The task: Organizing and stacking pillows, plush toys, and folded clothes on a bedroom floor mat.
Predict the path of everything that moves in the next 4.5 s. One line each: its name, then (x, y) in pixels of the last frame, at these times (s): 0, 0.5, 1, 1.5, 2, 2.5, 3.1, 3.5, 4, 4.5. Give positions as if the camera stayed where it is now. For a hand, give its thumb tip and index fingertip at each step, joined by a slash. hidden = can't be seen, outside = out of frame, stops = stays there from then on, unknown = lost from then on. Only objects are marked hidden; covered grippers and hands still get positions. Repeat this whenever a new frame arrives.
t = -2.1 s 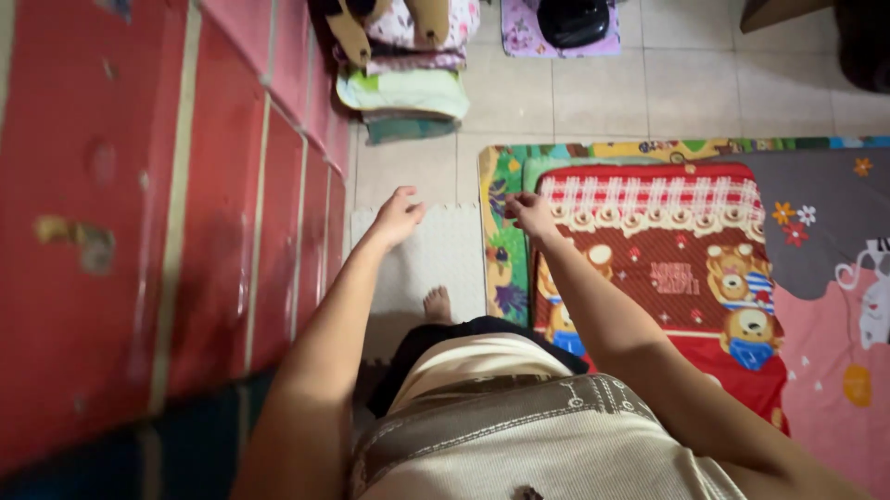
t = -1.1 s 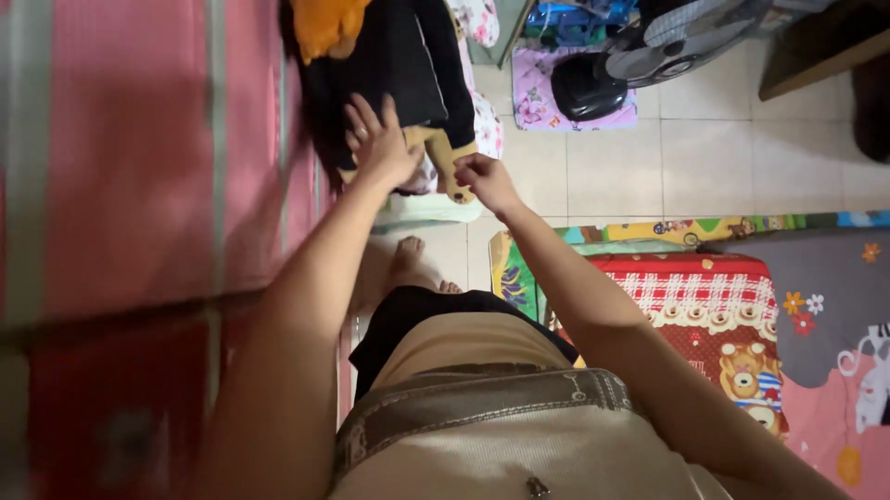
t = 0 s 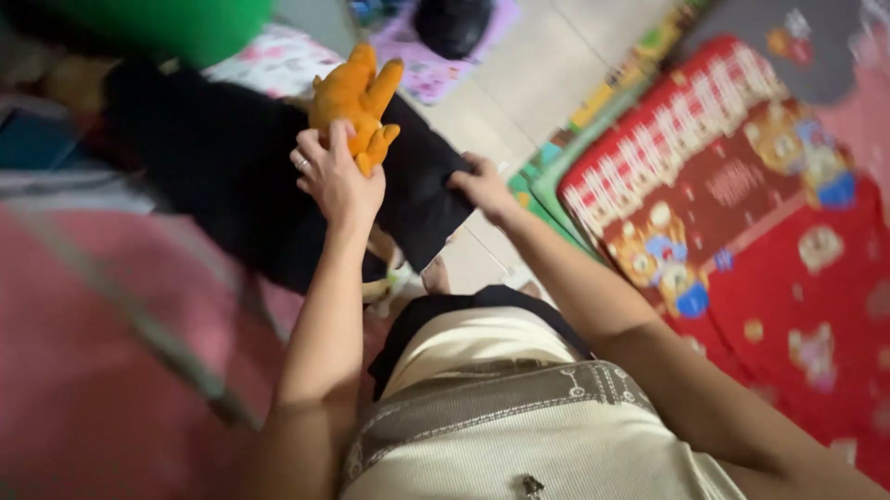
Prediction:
orange plush toy: (355, 104) (652, 131) outside (825, 211) stops
flat black pouch: (417, 187) (716, 140) (690, 149) stops
black and tan plush dog: (229, 160) (229, 160) (229, 160) (229, 160) (229, 160) (275, 168) (391, 162) (737, 188) (765, 183) (765, 183)
left hand: (372, 163)/(351, 132) (604, 175)/(613, 138) (789, 220)/(853, 209) (511, 198)/(511, 159) (336, 217)/(272, 235) (295, 235)/(296, 256) (462, 185)/(452, 184) (783, 237)/(771, 235) (675, 243)/(685, 218) (433, 214)/(413, 202)
right hand: (449, 180)/(446, 168) (735, 203)/(764, 192) (824, 210)/(850, 202) (591, 184)/(586, 174) (424, 186)/(418, 182) (449, 199)/(442, 197) (547, 218)/(529, 231) (755, 305)/(760, 296) (717, 252)/(723, 245) (491, 203)/(488, 198)

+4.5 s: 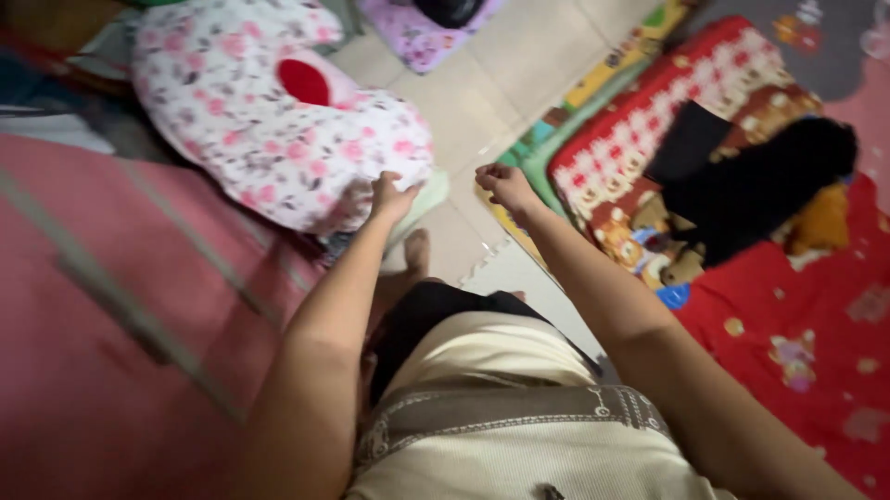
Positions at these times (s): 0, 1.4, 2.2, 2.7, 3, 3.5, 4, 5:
floral U-shaped pillow: (271, 132) (561, 107) (824, 240) outside (834, 238) stops
folded pink blanket with red heart: (305, 127) (305, 127) (305, 127) (305, 127) (305, 127) (305, 127) (305, 127) (314, 152)
left hand: (419, 187)/(399, 173) (651, 151)/(646, 140) outside outside (854, 244)/(873, 212) (624, 233)/(609, 206) (437, 238)/(418, 225) (357, 216)/(346, 210)
right hand: (479, 176)/(477, 172) (583, 245)/(658, 197) (830, 324)/outside outside (845, 254)/outside (646, 246)/(673, 213) (474, 230)/(472, 195) (358, 166)/(379, 149)

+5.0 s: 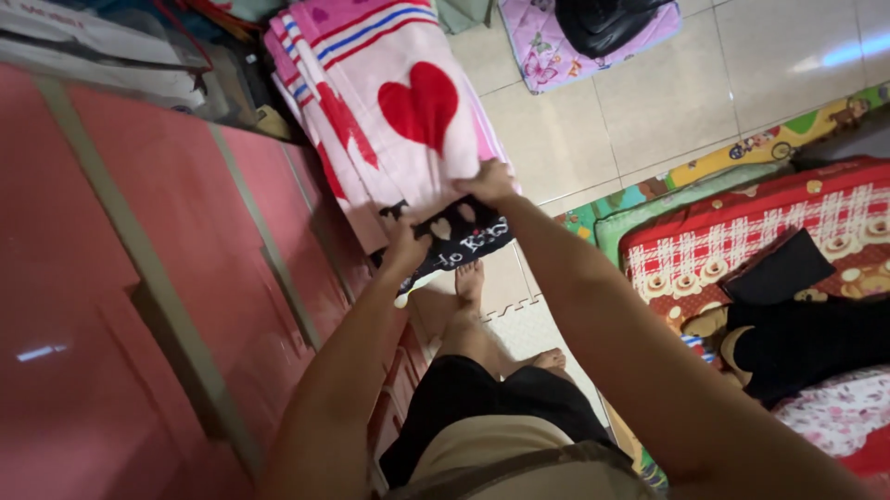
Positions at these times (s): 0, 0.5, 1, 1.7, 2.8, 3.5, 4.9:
folded pink blanket with red heart: (396, 132) (465, 157) (760, 265) (738, 324) stops
folded bright pink blanket: hidden (346, 75) (346, 75) (346, 75) (390, 117) (842, 299) (829, 346)
folded purple striped cloth: hidden hidden (508, 233) (508, 233) (508, 233) (508, 233) (395, 141)
left hand: (429, 234)/(418, 220) (484, 240)/(457, 209) (762, 363)/(777, 316) (600, 306)/(593, 267) (477, 254)/(448, 215) (823, 406)/(855, 368) (460, 257)/(453, 227)
right hand: (452, 186)/(477, 170) (552, 263)/(570, 235) outside (616, 283)/(630, 260) (502, 210)/(512, 185) outside (484, 188)/(514, 177)

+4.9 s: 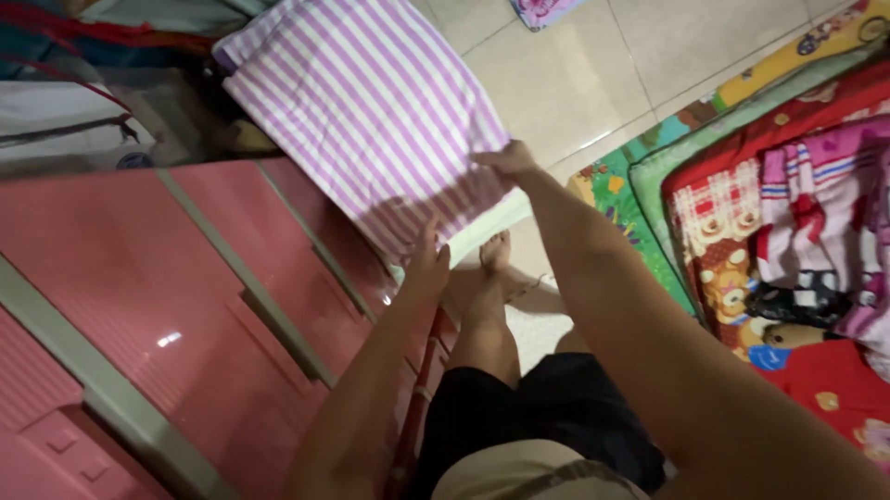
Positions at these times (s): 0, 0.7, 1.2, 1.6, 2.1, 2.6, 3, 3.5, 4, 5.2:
folded purple striped cloth: (369, 118) (495, 157) (887, 236) outside stops
purple butterfly pillow: hidden (375, 127) (375, 127) (375, 127) (375, 127) (375, 127) (385, 132) (441, 113) outside outside
left hand: (448, 245)/(436, 212) (623, 276)/(568, 224) outside (886, 362)/outside (501, 230)/(490, 195) (431, 236)/(408, 237) (422, 249)/(422, 255) (501, 196)/(503, 203) outside outside
right hand: (466, 157)/(505, 134) (632, 262)/(661, 214) outside outside (544, 236)/(545, 224) (494, 223)/(495, 212) (524, 257)/(526, 247) (592, 262)/(565, 265) outside outside

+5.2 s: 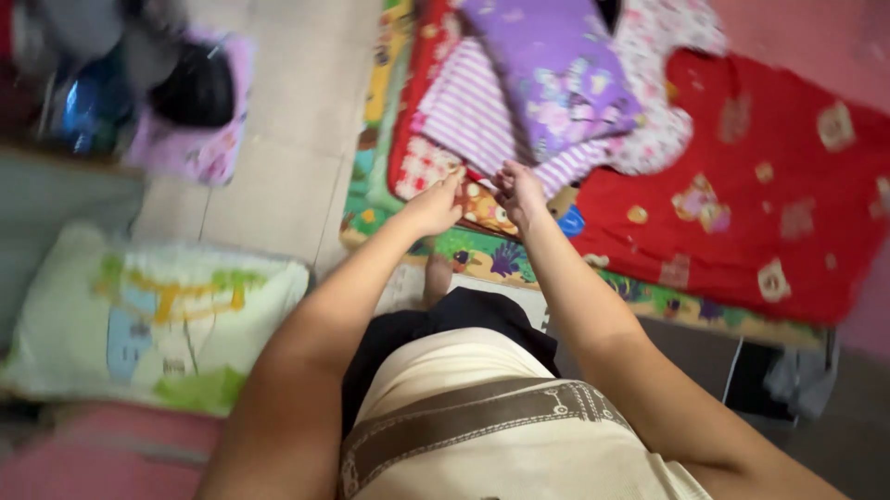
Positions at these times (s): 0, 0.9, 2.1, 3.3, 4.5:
light green cartoon pillow: (160, 322) (160, 322) (141, 322) (630, 91) (621, 85)
left hand: (460, 208)/(454, 168) (236, 389)/(218, 377) (181, 346)/(196, 351) (617, 94)/(610, 76) (263, 338)/(255, 333)
right hand: (507, 162)/(507, 162) (266, 325)/(267, 321) (255, 324)/(265, 332) (676, 148)/(658, 128) (255, 278)/(256, 278)

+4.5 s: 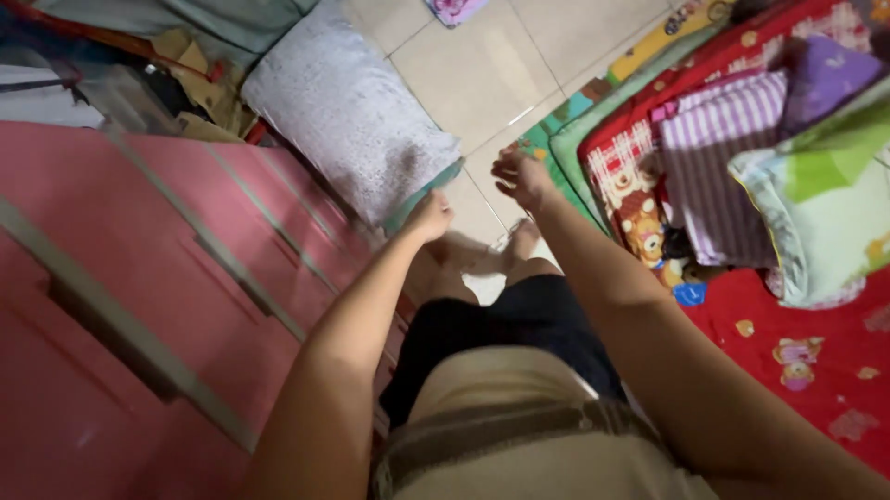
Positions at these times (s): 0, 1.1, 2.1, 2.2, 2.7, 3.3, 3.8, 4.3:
pale grey patterned pillow: (348, 114) (347, 137) (670, 256) (793, 256) outside outside outside hidden
left hand: (452, 209)/(443, 198) (414, 199)/(407, 189) (585, 272)/(555, 264) (671, 293)/(626, 274) outside (875, 237)/(878, 193) (611, 207)/(601, 174) (431, 224)/(418, 200)
right hand: (507, 151)/(504, 151) (426, 185)/(440, 183) (723, 248)/(721, 237) (877, 270)/(878, 244) outside (879, 231)/(878, 224) (667, 192)/(664, 190) (477, 197)/(478, 197)

